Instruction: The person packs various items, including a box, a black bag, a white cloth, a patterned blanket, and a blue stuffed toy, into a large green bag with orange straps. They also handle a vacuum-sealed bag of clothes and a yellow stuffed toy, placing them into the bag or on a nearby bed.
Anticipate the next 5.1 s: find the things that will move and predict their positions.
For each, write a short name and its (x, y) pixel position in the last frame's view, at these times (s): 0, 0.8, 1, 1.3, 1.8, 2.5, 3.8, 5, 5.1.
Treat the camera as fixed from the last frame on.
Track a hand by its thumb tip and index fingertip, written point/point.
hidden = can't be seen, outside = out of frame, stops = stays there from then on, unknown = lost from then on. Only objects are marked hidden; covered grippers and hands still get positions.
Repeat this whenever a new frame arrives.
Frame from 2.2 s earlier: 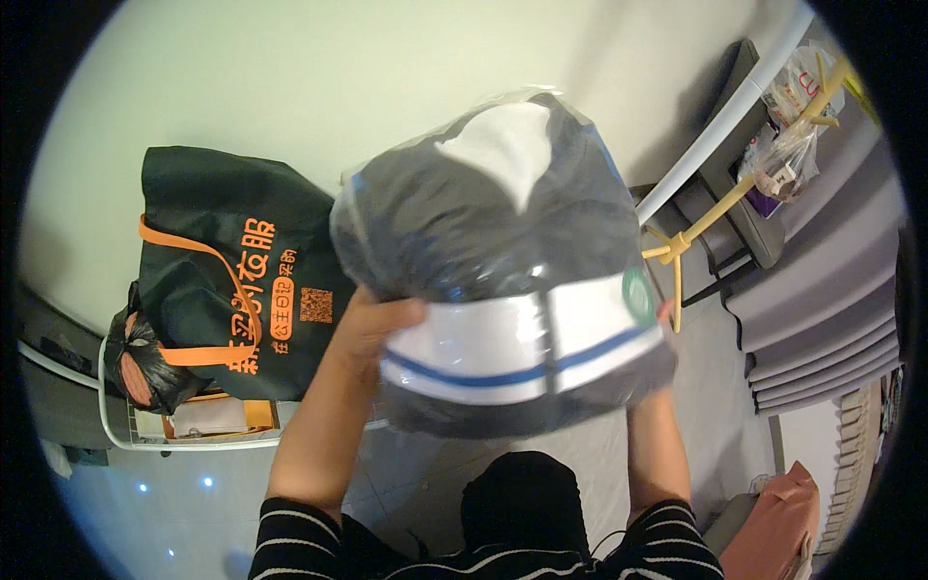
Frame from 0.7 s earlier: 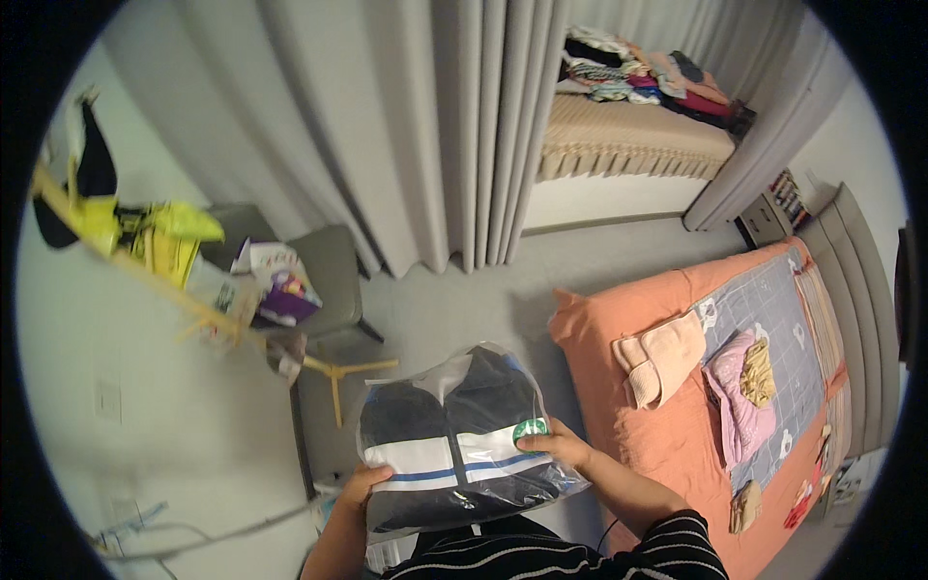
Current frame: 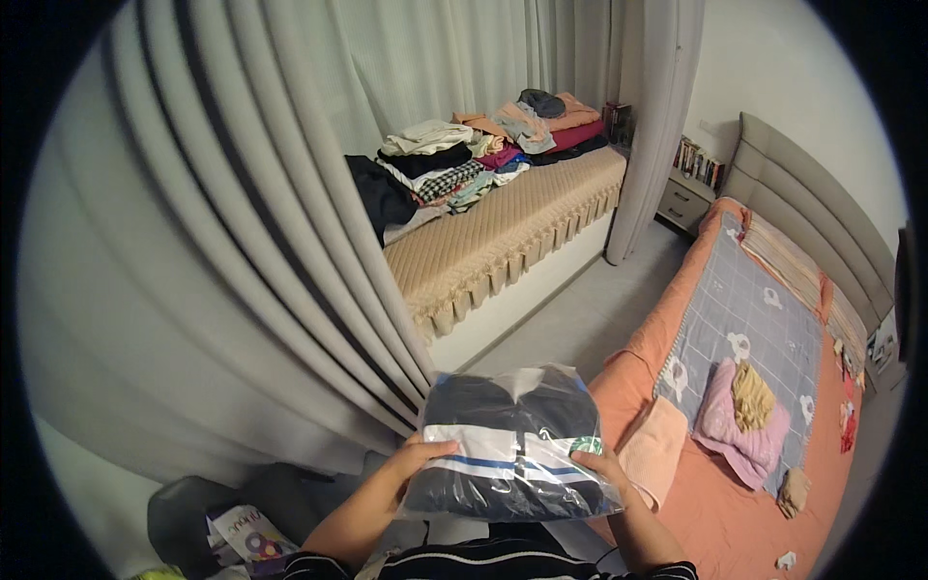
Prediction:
dark jacket packed in clear plastic: (510, 447) (451, 206) (411, 197) (396, 186) (479, 131) (590, 110) (556, 110) hidden hidden
left hand: (454, 443)/(462, 434) (408, 253)/(407, 242) (380, 250)/(372, 243) (368, 245)/(354, 241) (445, 172)/(435, 160) (572, 110)/(567, 106) (537, 121)/(530, 134) (528, 260)/(523, 266) (511, 299)/(506, 307)
right hand: (574, 452)/(569, 445) (506, 221)/(506, 206) (468, 201)/(460, 187) (447, 174)/(429, 159) (524, 147)/(518, 131) (619, 121)/(618, 120) (558, 105)/(552, 97) (524, 219)/(507, 218) (497, 248)/(480, 251)

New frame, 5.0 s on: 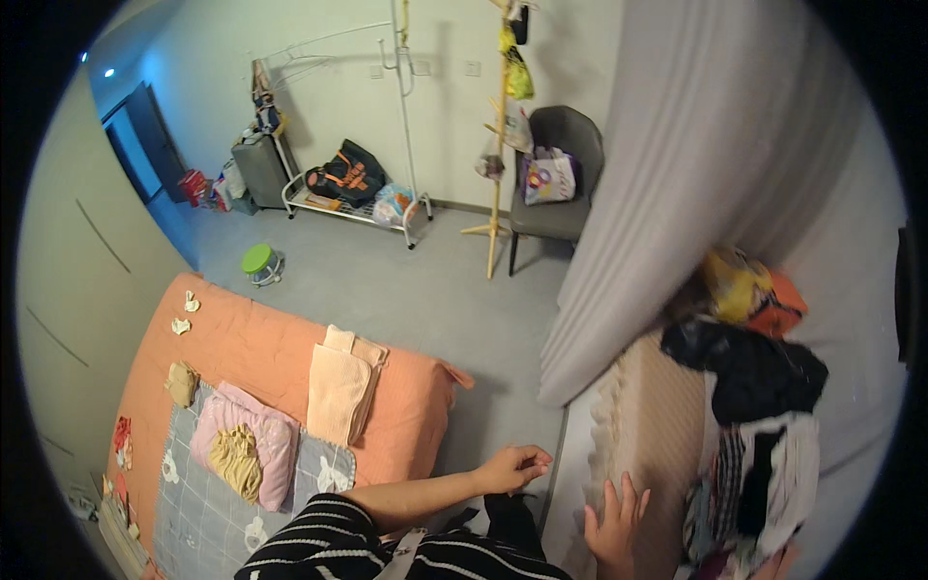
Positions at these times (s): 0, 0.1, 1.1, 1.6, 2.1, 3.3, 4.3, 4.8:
yellow plush bear: hidden hidden (288, 114) (288, 114) (288, 114) (288, 114) (292, 119) (294, 93)
plaid handbag with striped strap: (267, 113) (267, 113) (267, 113) (267, 113) (267, 113) (267, 113) (248, 109) (247, 108)
left hand: (544, 471)/(546, 466) (528, 406)/(528, 401) (388, 193)/(387, 197) (311, 180)/(310, 185) (262, 167)/(261, 170) (258, 100)/(252, 93) (264, 101)/(265, 100) (264, 100)/(264, 100)
right hand: (588, 513)/(610, 487) (589, 444)/(602, 415) (459, 190)/(454, 184) (369, 157)/(364, 155) (303, 145)/(300, 143) (283, 116)/(286, 113) (283, 114)/(285, 112) (285, 84)/(285, 85)

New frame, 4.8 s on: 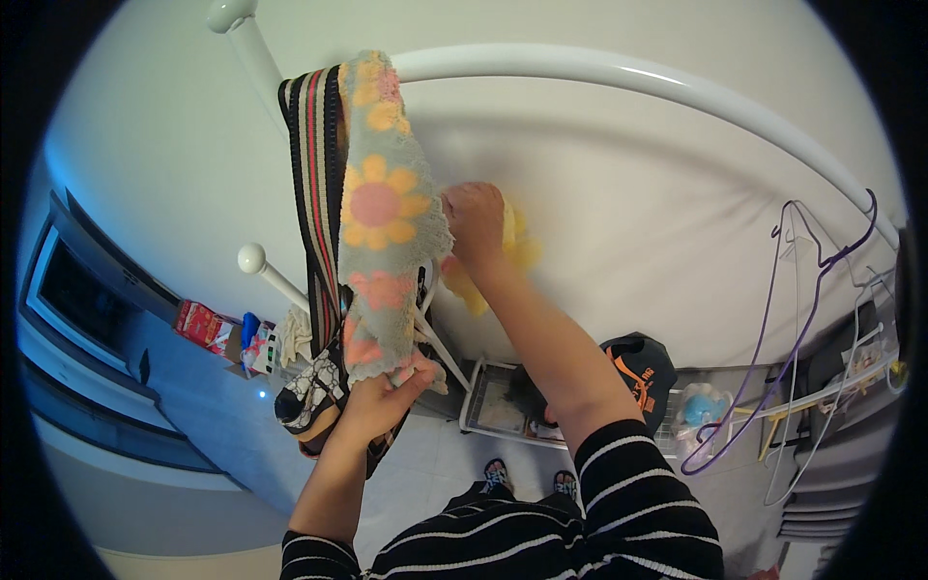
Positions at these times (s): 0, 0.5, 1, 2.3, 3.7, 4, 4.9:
yellow plush bear: (500, 254) (501, 276) (603, 438) (720, 484) (672, 428) stops
floral towel: (384, 225) (379, 220) (350, 238) (350, 238) hidden hidden hidden
left hand: (427, 373)/(424, 368) (438, 371)/(431, 355) (570, 471)/(585, 402) (733, 497)/(728, 476) (708, 426)/(706, 424) stops
right hand: (440, 209)/(440, 213) (550, 223)/(542, 231) (665, 388)/(651, 398) (700, 491)/(705, 481) (708, 431)/(713, 425) (717, 425)/(714, 424) (718, 422)/(712, 430)

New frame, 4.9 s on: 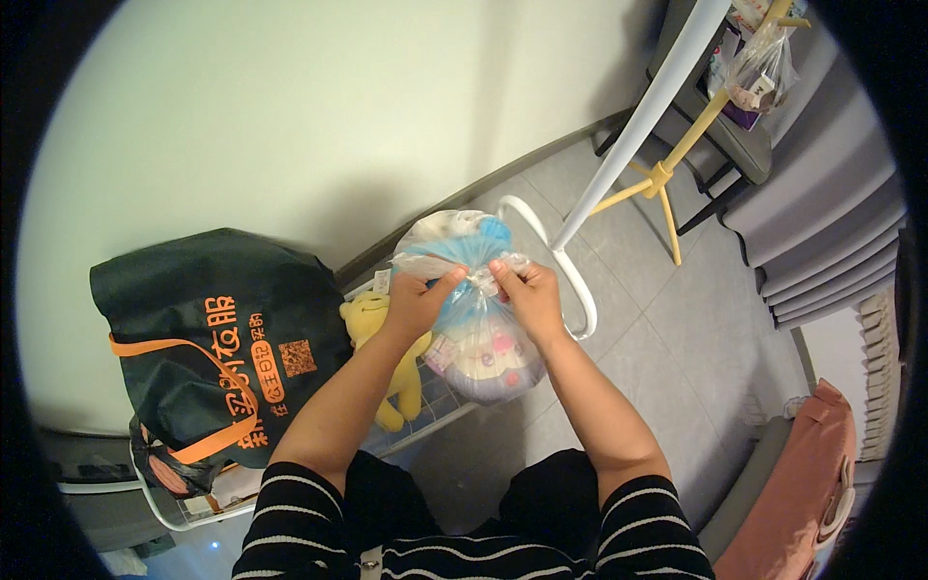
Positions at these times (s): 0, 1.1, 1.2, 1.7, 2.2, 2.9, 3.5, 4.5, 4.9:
yellow plush bear: (386, 355) (386, 355) (386, 355) (386, 355) (386, 355) (392, 353) (434, 388) (502, 343) (522, 368)
clear plastic bag of stuffed toys: (471, 307) (471, 309) (474, 311) (476, 308) (460, 300) (466, 303) (473, 278) (495, 304) (490, 315)
left hand: (464, 281)/(460, 272) (479, 286)/(474, 272) (482, 285)/(476, 271) (476, 280)/(471, 270) (359, 223)/(367, 226) (405, 361)/(377, 319) (403, 365)/(406, 336) (497, 331)/(508, 318) (498, 409)/(511, 397)
right hand: (493, 265)/(498, 287) (508, 281)/(514, 279) (503, 277)/(510, 272) (524, 278)/(519, 251) (530, 303)/(524, 292) (545, 412)/(528, 375) (567, 312)/(574, 282) (597, 385)/(605, 383) (593, 343)/(619, 351)

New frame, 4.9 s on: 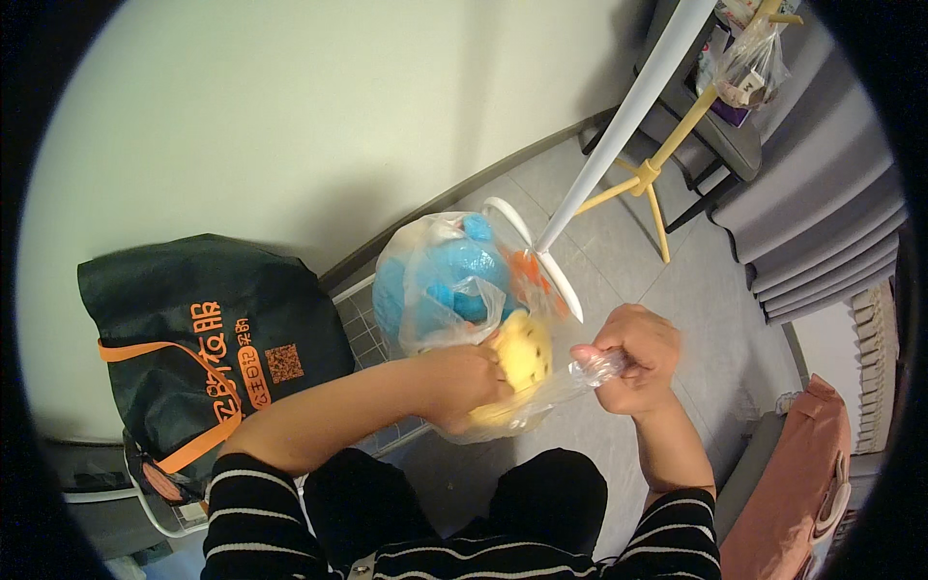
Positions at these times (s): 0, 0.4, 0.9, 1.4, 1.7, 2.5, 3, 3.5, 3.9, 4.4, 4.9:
yellow plush bear: (508, 370) (502, 339) (453, 352) (453, 352) (499, 318) (451, 356) stops
clear plastic bag of stuffed toys: (471, 319) (461, 307) (457, 309) (422, 313) (410, 314) (418, 281) (436, 300) (428, 303) (432, 304) stops
left hand: (484, 412)/(496, 399) (527, 278)/(511, 241) (415, 302)/(403, 265) (294, 129)/(312, 143) (208, 122)/(213, 116) (522, 359)/(533, 345) (417, 254)/(427, 242) (447, 250)/(461, 247) (440, 233)/(437, 250) (397, 221)/(410, 236) (387, 231)/(391, 246)
right hand: (576, 346)/(603, 354) (577, 378)/(601, 379) (567, 298)/(535, 295) (554, 232)/(521, 239) (700, 222)/(680, 204) (435, 273)/(440, 245) (462, 228)/(445, 253) (455, 281)/(453, 274) (467, 274)/(473, 263) (499, 257)/(488, 283) (469, 276)/(472, 301)

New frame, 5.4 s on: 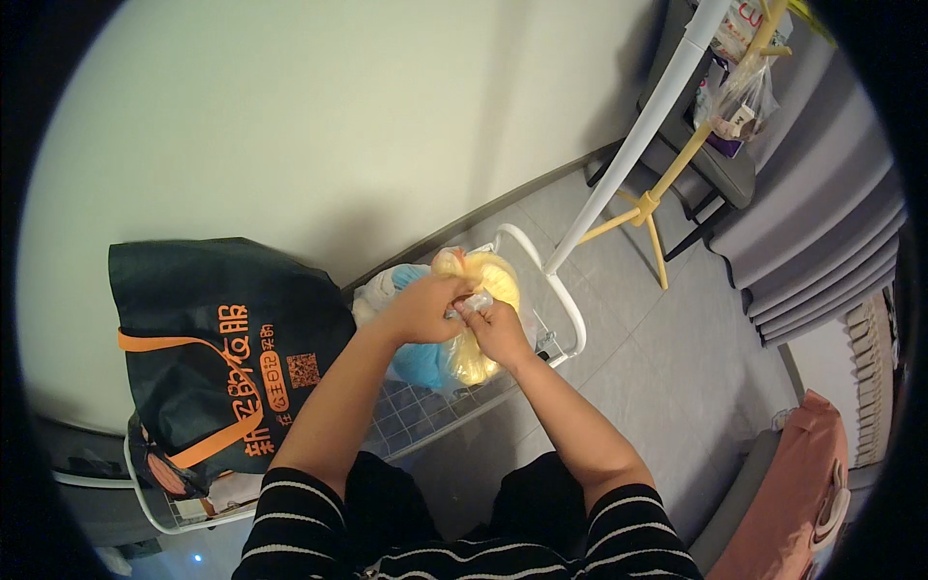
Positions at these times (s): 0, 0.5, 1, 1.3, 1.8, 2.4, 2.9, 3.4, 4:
yellow plush bear: (478, 319) (478, 319) (478, 319) (478, 319) (478, 319) (478, 319) (485, 365) (410, 361) (410, 361)
clear plastic bag of stuffed toys: (442, 322) (449, 323) (451, 335) (464, 346) (454, 331) (436, 342) (448, 336) (466, 326) (434, 392)
dark green tote bag with orange straps: (232, 355) (232, 355) (232, 355) (232, 355) (232, 355) (232, 355) (232, 355) (232, 355) (293, 288)
left hand: (465, 308)/(473, 292) (444, 348)/(441, 347) (462, 302)/(476, 300) (453, 316)/(464, 315) (462, 291)/(460, 285) (435, 336)/(441, 325) (428, 302)/(421, 281) (146, 374)/(102, 365) (401, 311)/(400, 277)
right hand: (461, 311)/(461, 315) (458, 314)/(452, 310) (465, 324)/(461, 319) (471, 333)/(472, 327) (494, 288)/(495, 286) (484, 362)/(476, 324) (484, 292)/(488, 284) (490, 314)/(505, 304) (383, 353)/(408, 252)

